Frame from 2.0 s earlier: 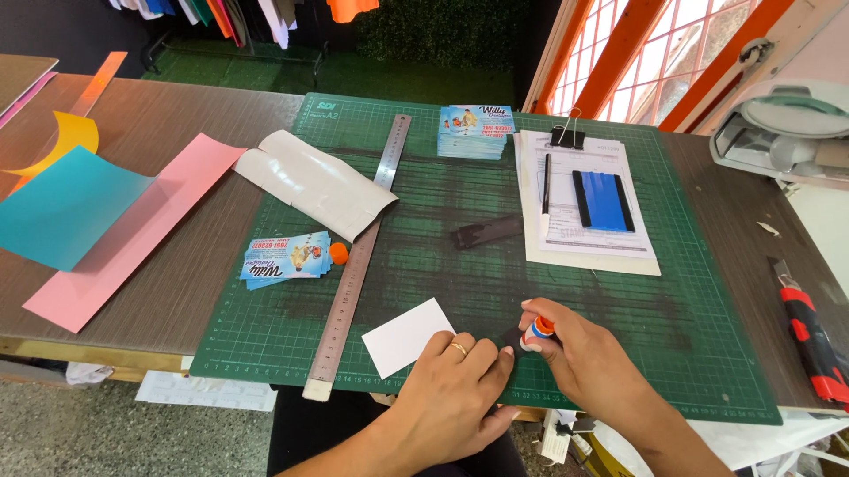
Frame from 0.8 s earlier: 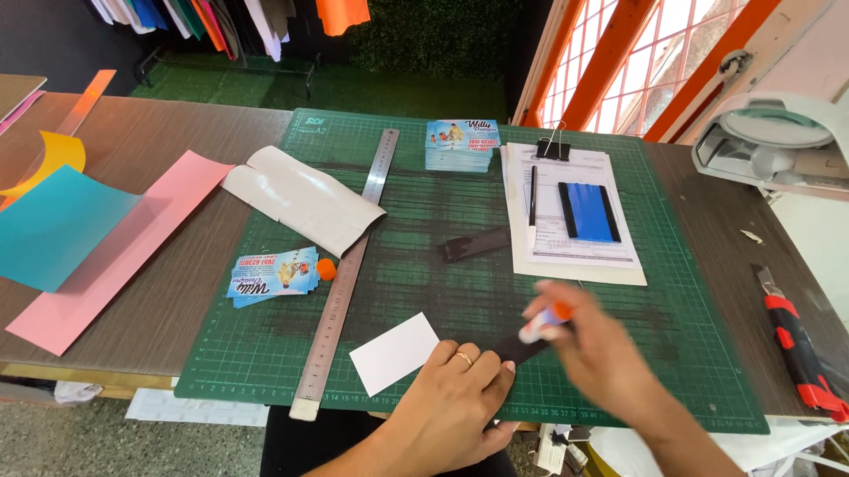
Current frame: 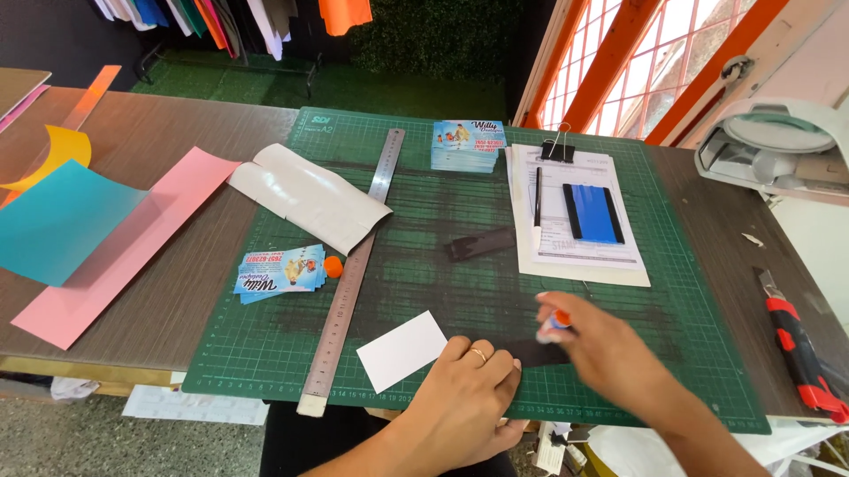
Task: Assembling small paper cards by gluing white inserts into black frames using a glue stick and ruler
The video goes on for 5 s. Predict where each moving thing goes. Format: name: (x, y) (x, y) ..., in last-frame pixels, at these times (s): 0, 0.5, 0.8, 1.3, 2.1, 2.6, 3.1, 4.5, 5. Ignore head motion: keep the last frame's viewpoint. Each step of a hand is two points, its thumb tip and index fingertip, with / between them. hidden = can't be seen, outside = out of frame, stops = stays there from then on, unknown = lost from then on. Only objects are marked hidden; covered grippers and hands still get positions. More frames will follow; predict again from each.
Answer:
glue stick: (554, 326) (570, 339) (572, 342) (581, 327) (595, 326) (573, 342) (678, 319) (646, 333) (646, 333)
black magnetic strip: (528, 352) (527, 352) (530, 353) (536, 353) (538, 354) (534, 353) (540, 392) (407, 350) (405, 350)
left hand: (522, 417)/(512, 367) (524, 416)/(514, 365) (526, 416)/(514, 366) (527, 417)/(515, 366) (526, 415)/(515, 366) (526, 421)/(513, 366) (505, 382)/(503, 398) (379, 389)/(346, 334) (380, 390)/(359, 343)
right hand: (554, 336)/(542, 302) (573, 349)/(557, 317) (583, 347)/(566, 308) (590, 331)/(579, 295) (596, 334)/(585, 298) (577, 353)/(564, 316) (654, 337)/(667, 313) (428, 353)/(413, 349) (423, 356)/(411, 350)

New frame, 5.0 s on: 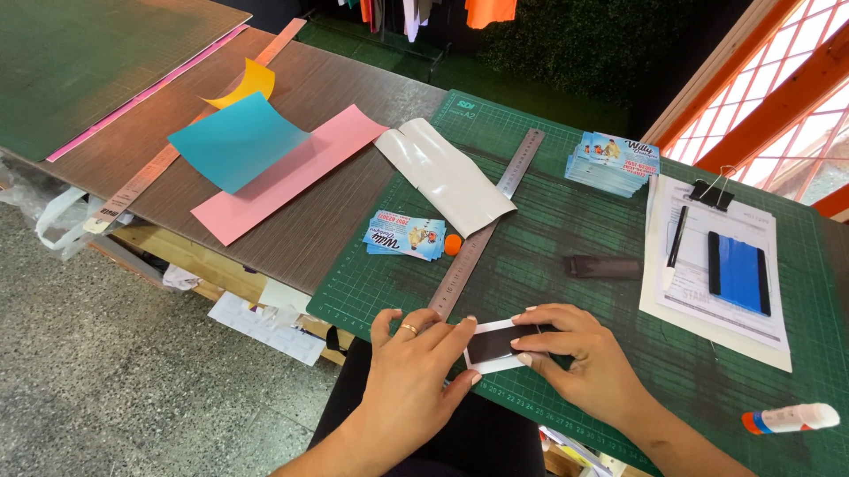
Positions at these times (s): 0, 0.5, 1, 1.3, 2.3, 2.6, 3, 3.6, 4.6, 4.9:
left hand: (474, 373)/(470, 322) (474, 372)/(476, 356) (474, 371)/(475, 353) (474, 371)/(475, 355) (478, 374)/(469, 334) (478, 376)/(477, 327) (476, 377)/(473, 343) (469, 362)/(465, 357) (476, 381)/(472, 343) (472, 372)/(471, 345)
right hand: (521, 356)/(510, 345) (536, 341)/(519, 324) (530, 345)/(518, 323) (528, 347)/(519, 323) (529, 346)/(518, 325) (519, 340)/(519, 336) (520, 341)/(521, 341) (449, 463)/(474, 338) (489, 427)/(500, 350) (491, 421)/(487, 367)

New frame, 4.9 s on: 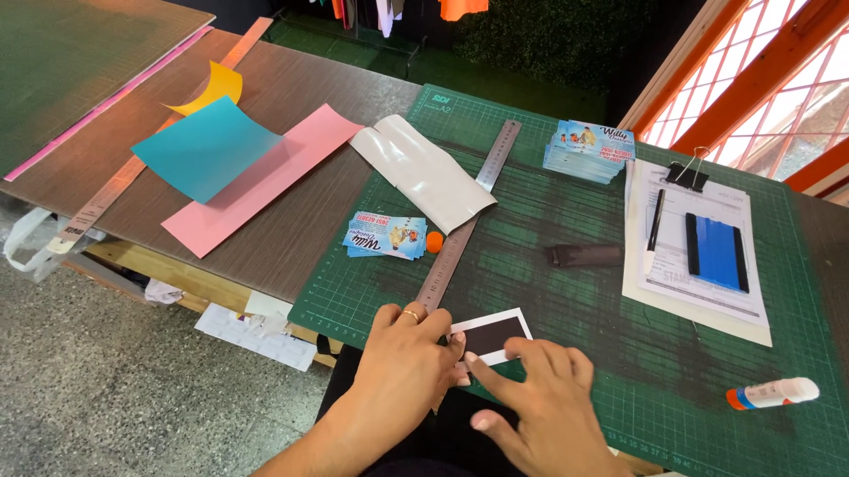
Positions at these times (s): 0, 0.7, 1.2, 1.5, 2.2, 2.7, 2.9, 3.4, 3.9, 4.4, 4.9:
printed card with white back: (492, 339) (491, 338) (565, 260) (612, 211) (591, 143) stops
printed card with white back: (385, 235) (385, 235) (385, 235) (385, 235) (385, 235) (389, 231) (388, 230) (483, 360) (530, 358) (487, 332) (492, 337)
left hand: (460, 368)/(457, 340) (461, 372)/(461, 306) (404, 351)/(395, 323) (396, 270)/(398, 258) (362, 255)/(377, 232) (399, 253)/(408, 238) (394, 237)/(410, 236) (420, 427)/(446, 417) (402, 430)/(416, 396) (431, 415)/(423, 378) (479, 448)/(480, 424)
right hand: (478, 416)/(473, 362) (472, 410)/(476, 354) (562, 277)/(579, 260) (646, 196)/(660, 173) (634, 136)/(666, 111) (556, 162)/(566, 131) (477, 241)/(474, 216) (484, 406)/(493, 422) (514, 405)/(525, 425) (510, 315)/(509, 291) (581, 270)/(567, 246)

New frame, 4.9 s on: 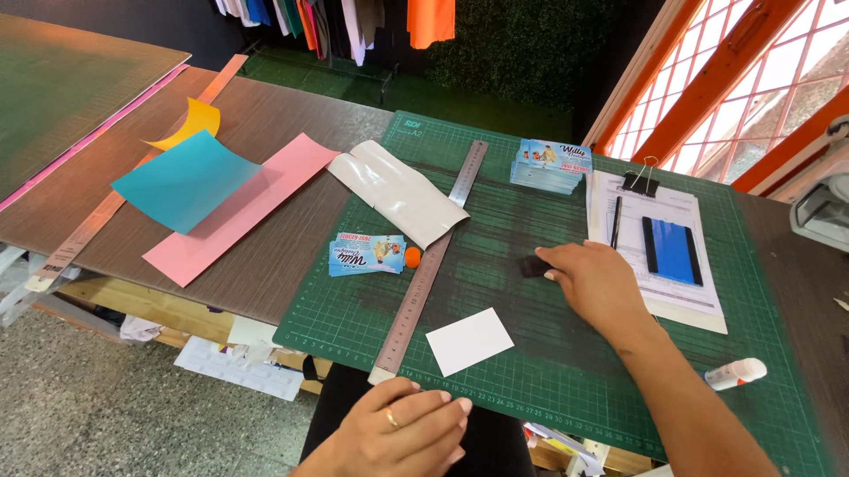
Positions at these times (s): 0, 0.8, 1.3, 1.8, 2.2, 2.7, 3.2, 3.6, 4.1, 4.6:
glue stick: (732, 375) (732, 375) (732, 375) (732, 375) (732, 375) (642, 370) (603, 353) (592, 337) (607, 352) (588, 342)
black magnetic strip: (547, 266) (555, 258) (555, 255) (577, 367) (574, 376) (569, 373) stops
left hand: (463, 442)/(463, 420) (491, 438)/(485, 427) (492, 441)/(483, 430) (498, 455)/(494, 437) (500, 443)/(508, 449) (534, 428)/(546, 407) (540, 429)/(554, 409) stops
right hand: (553, 273)/(539, 252) (545, 256)/(540, 243) (537, 249)/(535, 242) (589, 357)/(582, 328) (715, 395)/(813, 384) (644, 376)/(672, 343) (613, 361)/(596, 327) (600, 345)/(587, 315) (611, 358)/(601, 330) (591, 347)/(580, 323)

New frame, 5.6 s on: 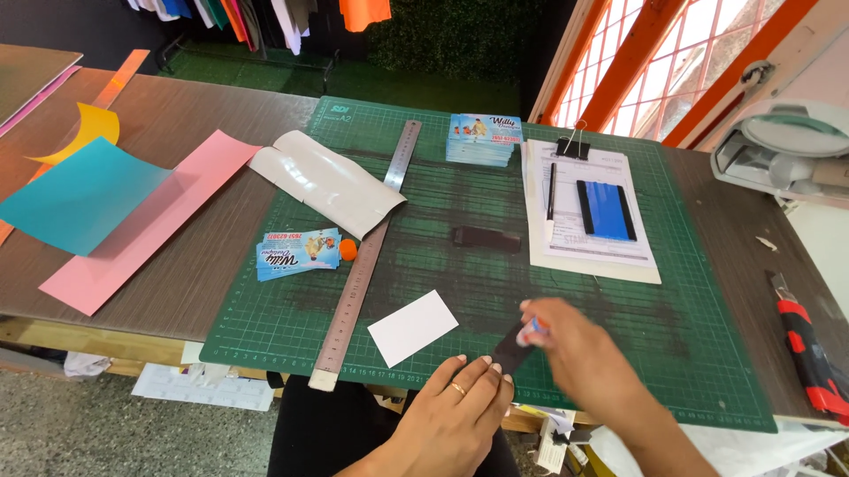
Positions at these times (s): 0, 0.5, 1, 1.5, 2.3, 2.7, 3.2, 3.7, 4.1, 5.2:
glue stick: (535, 330) (552, 319) (547, 323) (527, 355) (503, 357) (496, 351) (517, 325) (528, 336) (522, 354) (676, 319)
black magnetic strip: (513, 347) (518, 341) (515, 344) (501, 353) (486, 368) (487, 367) (503, 355) (502, 355) (498, 355) (487, 365)
left hand: (496, 407)/(508, 381) (494, 410)/(510, 380) (499, 410)/(509, 381) (482, 413)/(497, 382) (475, 397)/(484, 372) (478, 395)/(485, 373) (484, 401)/(494, 366) (487, 403)/(492, 366) (487, 400)/(491, 365) (475, 370)/(479, 377)
right hand: (537, 333)/(527, 310) (551, 326)/(539, 308) (555, 326)/(545, 299) (529, 356)/(518, 334) (505, 361)/(497, 354) (500, 356)/(487, 341) (522, 324)/(511, 303) (525, 346)/(515, 323) (528, 351)/(520, 327) (655, 330)/(687, 313)

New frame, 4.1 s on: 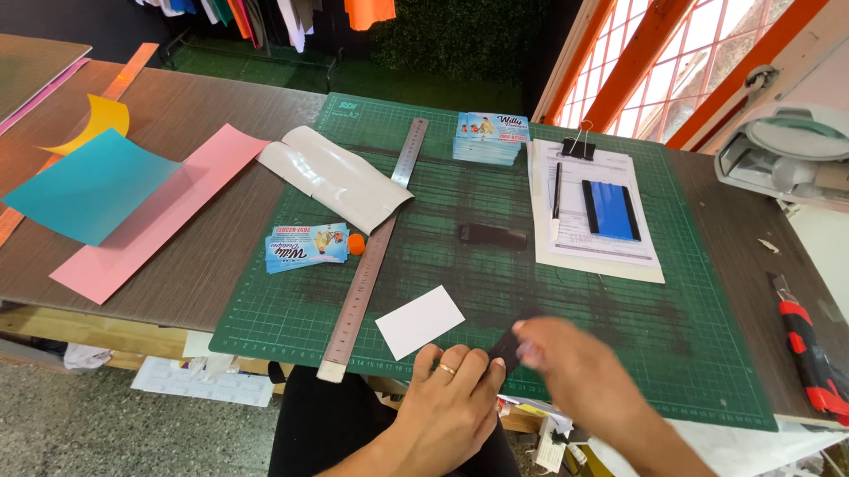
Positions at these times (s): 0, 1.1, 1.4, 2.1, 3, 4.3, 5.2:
glue stick: (528, 352) (679, 321) stops
black magnetic strip: (504, 352) (495, 361) (498, 354) (450, 315) (418, 322) (426, 320) (431, 313)
left hand: (493, 396)/(498, 362) (484, 366)/(488, 372) (457, 345)/(456, 348) (407, 366)/(378, 309) (402, 356)/(394, 334) (406, 354)/(402, 342) (390, 353)/(402, 343)
right hand: (533, 350)/(525, 326) (658, 333)/(690, 316) (544, 383)/(562, 374) (479, 323)/(470, 308) (447, 330)/(441, 318) (449, 325)/(439, 305) (387, 441)/(396, 318)

